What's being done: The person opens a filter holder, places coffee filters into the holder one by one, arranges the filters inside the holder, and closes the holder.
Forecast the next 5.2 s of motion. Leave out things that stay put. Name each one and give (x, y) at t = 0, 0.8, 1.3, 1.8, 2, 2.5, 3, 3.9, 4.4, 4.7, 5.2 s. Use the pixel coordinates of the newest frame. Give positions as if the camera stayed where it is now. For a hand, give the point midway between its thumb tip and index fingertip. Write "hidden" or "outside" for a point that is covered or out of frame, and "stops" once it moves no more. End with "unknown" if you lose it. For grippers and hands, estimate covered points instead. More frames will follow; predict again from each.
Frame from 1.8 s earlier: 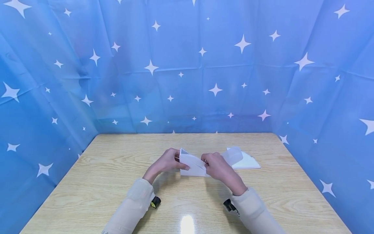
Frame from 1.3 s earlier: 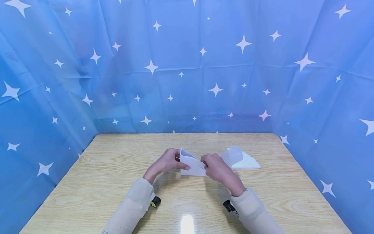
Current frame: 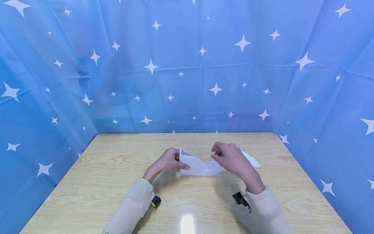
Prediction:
right hand: (217, 156) (241, 138) (247, 145) (252, 153) (253, 155) (253, 157) (257, 159) (258, 160) (258, 158) (260, 156) (262, 156)

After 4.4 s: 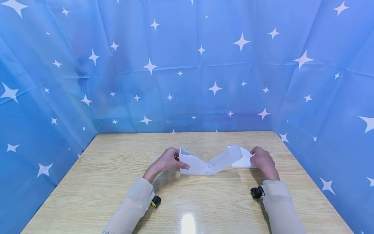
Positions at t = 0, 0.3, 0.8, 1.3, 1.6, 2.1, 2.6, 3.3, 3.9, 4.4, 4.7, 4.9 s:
white paper coffee filter: (243, 157) (243, 156) (243, 154) (243, 146) (243, 141) (242, 133) (238, 130) (227, 132) (216, 139) (208, 143) (203, 146) (201, 147)
right hand: (258, 156) (260, 155) (262, 155) (262, 147) (263, 141) (262, 134) (258, 130) (248, 132) (235, 136) (226, 140) (222, 143) (219, 144)

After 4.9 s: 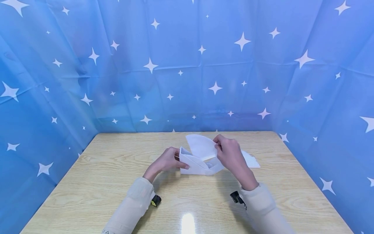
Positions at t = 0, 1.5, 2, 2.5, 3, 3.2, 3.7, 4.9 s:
white paper coffee filter: (201, 147) (194, 155) (193, 155) (193, 157) (192, 157) stops
right hand: (219, 144) (211, 152) (210, 154) (209, 155) (209, 159) (209, 160) (209, 162) (215, 153)

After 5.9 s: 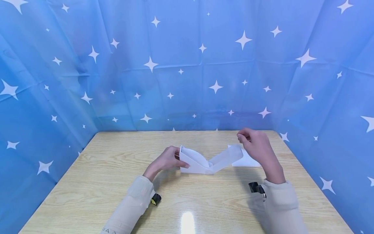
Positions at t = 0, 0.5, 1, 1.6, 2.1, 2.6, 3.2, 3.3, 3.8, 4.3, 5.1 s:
white paper coffee filter: (244, 159) (244, 159) (244, 159) (244, 158) (244, 158) (244, 159) (243, 156) (243, 155) (244, 154) (246, 147) (247, 136)
right hand: (243, 136) (251, 143) (255, 152) (257, 157) (256, 159) (256, 159) (257, 160) (258, 160) (260, 156) (262, 148) (265, 137)

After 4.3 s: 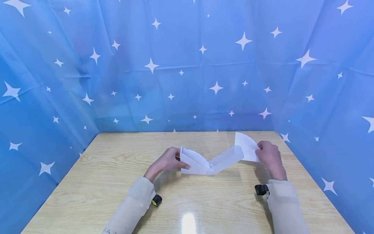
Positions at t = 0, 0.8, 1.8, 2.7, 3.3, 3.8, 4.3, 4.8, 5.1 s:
white paper coffee filter: (246, 148) (247, 137) (243, 129) (218, 135) (204, 143) (199, 147) (194, 152) (193, 155) (193, 157)
right hand: (263, 149) (265, 138) (262, 132) (236, 136) (221, 142) (216, 147) (211, 152) (209, 156) (209, 157)

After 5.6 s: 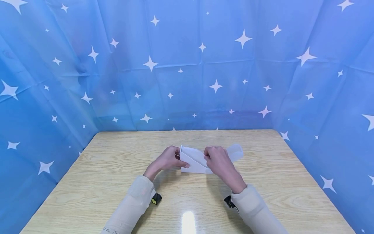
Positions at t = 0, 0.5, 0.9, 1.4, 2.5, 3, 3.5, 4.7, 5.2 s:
right hand: (209, 157) (210, 158) (210, 159) (211, 155) (236, 144) (241, 152) (238, 151) (232, 148) (227, 147)

